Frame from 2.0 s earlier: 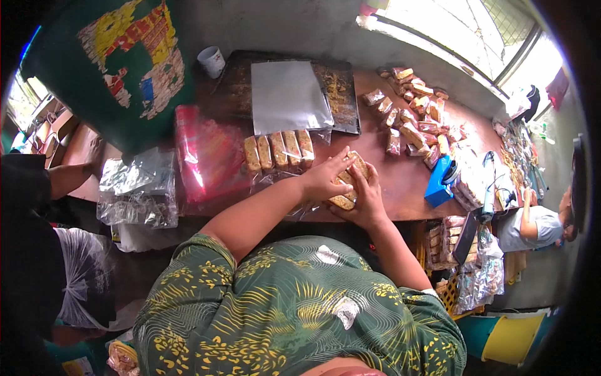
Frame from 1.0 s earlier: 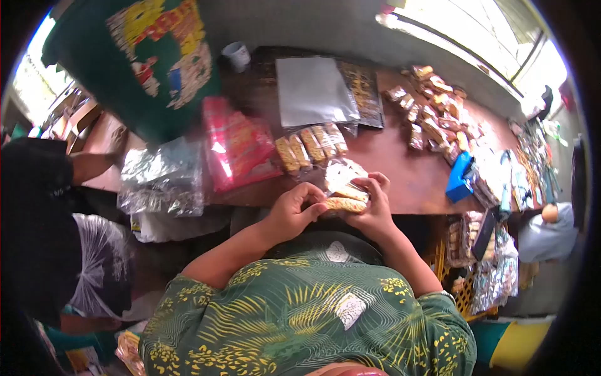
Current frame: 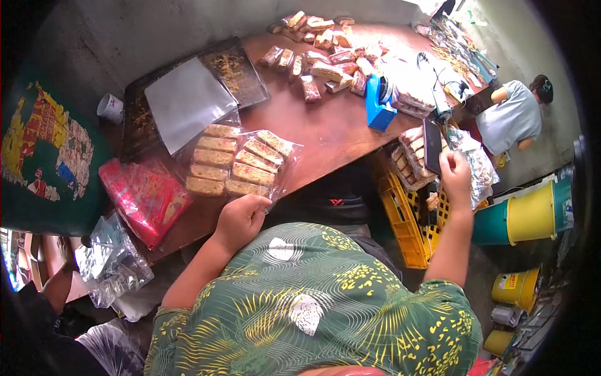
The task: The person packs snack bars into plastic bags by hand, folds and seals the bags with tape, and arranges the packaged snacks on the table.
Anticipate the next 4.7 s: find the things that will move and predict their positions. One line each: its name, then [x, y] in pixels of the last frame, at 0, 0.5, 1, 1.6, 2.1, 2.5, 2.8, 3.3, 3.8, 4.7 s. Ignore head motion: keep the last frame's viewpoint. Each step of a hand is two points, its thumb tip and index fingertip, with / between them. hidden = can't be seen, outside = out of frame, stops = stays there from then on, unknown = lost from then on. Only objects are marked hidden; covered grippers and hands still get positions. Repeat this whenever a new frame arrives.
black smartphone: hidden hidden hidden [322, 175] [60, 254] [66, 261] [62, 266] [47, 265] hidden hidden
left hand: [261, 208]/[268, 202] [261, 213]/[266, 208] [261, 216]/[266, 208] [301, 240]/[301, 203] [66, 260]/[74, 255] [76, 266]/[71, 263] [65, 265]/[71, 265] [55, 273]/[57, 264] [293, 212]/[285, 185] [299, 201]/[305, 187]
right hand: [440, 159]/[441, 160] [406, 208]/[413, 203] [423, 204]/[435, 198] [345, 162]/[329, 133] [319, 135]/[315, 127] [320, 139]/[319, 139] [316, 142]/[317, 143] [311, 146]/[313, 147] [282, 207]/[280, 198] [276, 170]/[276, 168]

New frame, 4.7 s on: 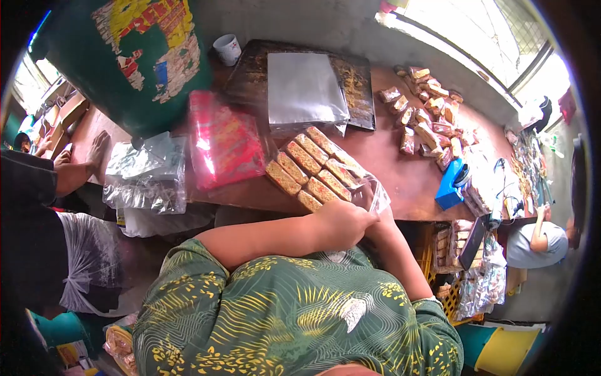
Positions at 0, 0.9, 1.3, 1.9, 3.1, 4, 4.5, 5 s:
clear bag of snack bars: [319, 171] [319, 169] [318, 169] [350, 155] [322, 175] [338, 203] [342, 251] [333, 214]
left hand: [361, 228]/[371, 220] [334, 198]/[341, 170] [336, 199]/[343, 172] [332, 182]/[320, 166] [290, 152]/[296, 158] [327, 204]/[341, 179] [349, 254]/[359, 251] [330, 215]/[338, 207]
right hand: [355, 192]/[355, 190] [340, 215]/[352, 209] [338, 212]/[347, 208] [399, 169]/[402, 149] [334, 177]/[343, 150] [362, 211]/[369, 193] [355, 218]/[347, 206] [347, 226]/[337, 202]

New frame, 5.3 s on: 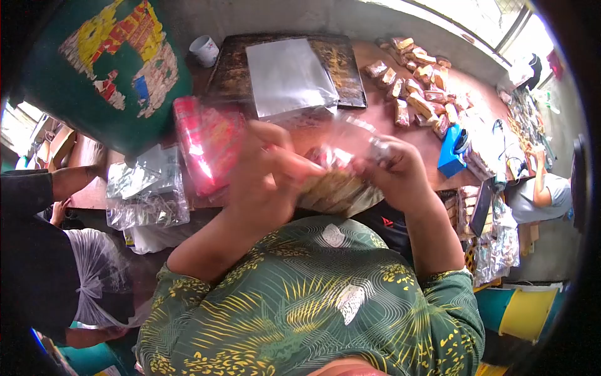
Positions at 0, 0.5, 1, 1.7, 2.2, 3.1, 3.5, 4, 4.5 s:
clear bag of snack bars: [338, 180] [351, 168] [356, 169] [352, 182] [349, 178] [365, 172] [373, 178] [372, 178] [369, 183]
left hand: [303, 171]/[308, 146] [344, 158]/[349, 146] [362, 154]/[366, 124] [335, 166]/[346, 147] [334, 157]/[345, 157] [348, 148]/[340, 151] [358, 151]/[352, 154] [360, 155]/[347, 157] [352, 159]/[342, 157]
right hand: [353, 173]/[352, 166] [356, 157]/[355, 145] [366, 165]/[374, 130] [360, 175]/[360, 162] [368, 166]/[362, 159] [451, 150]/[462, 142] [462, 148]/[468, 150] [448, 161]/[454, 155] [362, 172]/[361, 170]

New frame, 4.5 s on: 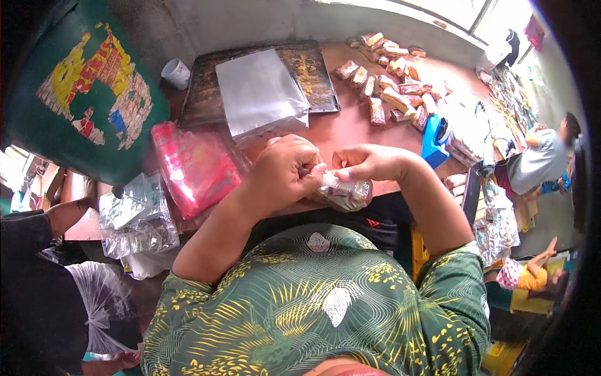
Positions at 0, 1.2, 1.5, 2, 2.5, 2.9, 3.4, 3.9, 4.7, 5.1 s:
clear bag of snack bars: [343, 192] [336, 189] [338, 198] [340, 187] [442, 125] [465, 140] hidden hidden hidden hidden
left hand: [320, 170]/[311, 170] [308, 148]/[310, 148] [300, 151]/[300, 137] [308, 152]/[303, 131] [321, 195]/[319, 184] [304, 174]/[302, 167] [292, 175]/[293, 170] [288, 174]/[287, 170] [275, 142]/[262, 119] [253, 122]/[250, 123]
right hand: [334, 181]/[335, 178] [413, 149]/[417, 141] [310, 181]/[312, 151] [342, 156]/[351, 136] [462, 133]/[470, 101] [475, 145]/[478, 132] [421, 60]/[428, 58] [408, 64]/[415, 63] [314, 134]/[314, 122] [262, 144]/[254, 136]

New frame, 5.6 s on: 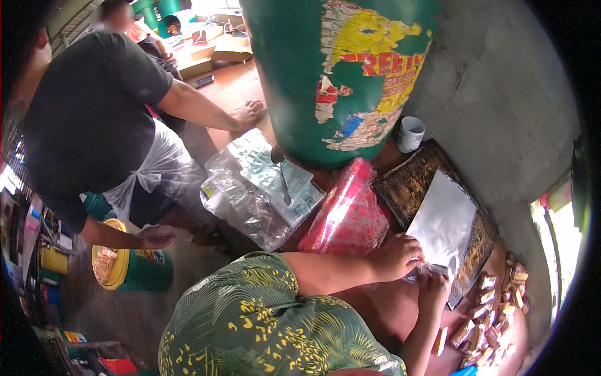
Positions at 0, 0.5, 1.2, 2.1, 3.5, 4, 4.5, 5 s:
empty clear plastic bag: [441, 226] [436, 248] [396, 359] [435, 266] [438, 273] [442, 270] [446, 291] [449, 292]
wrapped snack bar: [439, 341] hidden hidden [429, 329] [407, 339] [407, 339] [401, 337] [394, 336]
wrapped snack bar: hidden hidden hidden [438, 337] [438, 337] [438, 337] [420, 329] [412, 325]
wrapped snack bar: hidden hidden hidden [481, 339] [464, 326] [463, 331] [453, 327] [443, 322]
left hand: [421, 263]/[420, 261] [407, 317]/[420, 302] [417, 348]/[417, 339] [420, 317]/[435, 289] [415, 303]/[432, 282] [415, 300]/[428, 284] [417, 331]/[434, 306] [391, 344]/[404, 331]
right hand: [425, 273]/[427, 273] [423, 320]/[432, 326] [429, 349]/[436, 345] [442, 333]/[443, 331] [461, 332]/[472, 323] [453, 337]/[464, 335] [426, 338]/[429, 329] [443, 325]/[459, 316]

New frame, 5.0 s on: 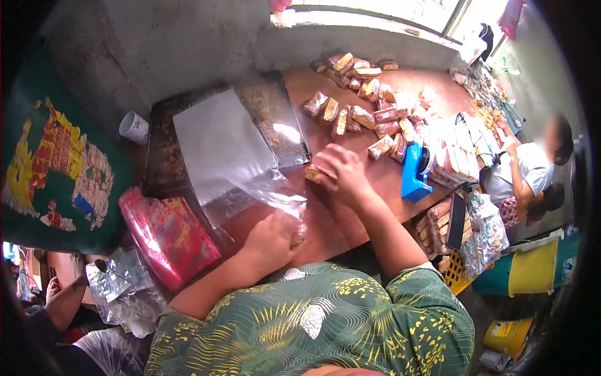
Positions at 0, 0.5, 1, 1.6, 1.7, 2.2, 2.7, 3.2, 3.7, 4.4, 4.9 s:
empty clear plastic bag: [268, 169] [256, 164] [250, 171] [256, 169] [256, 167] [261, 166] [261, 167] [255, 166] [265, 183] [268, 177] [252, 181]
wrapped snack bar: [297, 239] [287, 237] [289, 237] [289, 237] [289, 237] [290, 238] [290, 237] [289, 231] [315, 244] [304, 245] [292, 241]
wrapped snack bar: [289, 219] [283, 223] [284, 222] [285, 222] [285, 221] [286, 222] [286, 221] [284, 218] [312, 232] [304, 233] [293, 229]
wrapped snack bar: [319, 175] [324, 156] stops
wrapped snack bar: [380, 148] [363, 159] [349, 168] stops
handful of wrapped snack bars: [329, 111] [329, 111] [329, 111] [320, 103] [321, 106] [327, 119] [314, 102] [334, 139] [310, 210] [306, 213] [295, 208]
left hand: [301, 248]/[296, 228] [284, 253]/[276, 204] [280, 251]/[271, 208] [280, 251]/[276, 210] [281, 250]/[276, 208] [280, 251]/[277, 212] [279, 250]/[278, 211] [278, 245]/[270, 203] [306, 255]/[292, 192] [309, 259]/[293, 196] [288, 213]/[272, 183]
right hand: [321, 177]/[321, 155] [373, 158]/[376, 154] [369, 109]/[374, 103] [329, 112]/[335, 97] [336, 117]/[335, 104] [340, 115]/[352, 107] [311, 97]/[329, 86] [329, 151]/[347, 130] [333, 192]/[311, 187] [308, 256]/[306, 209] [300, 253]/[299, 203]

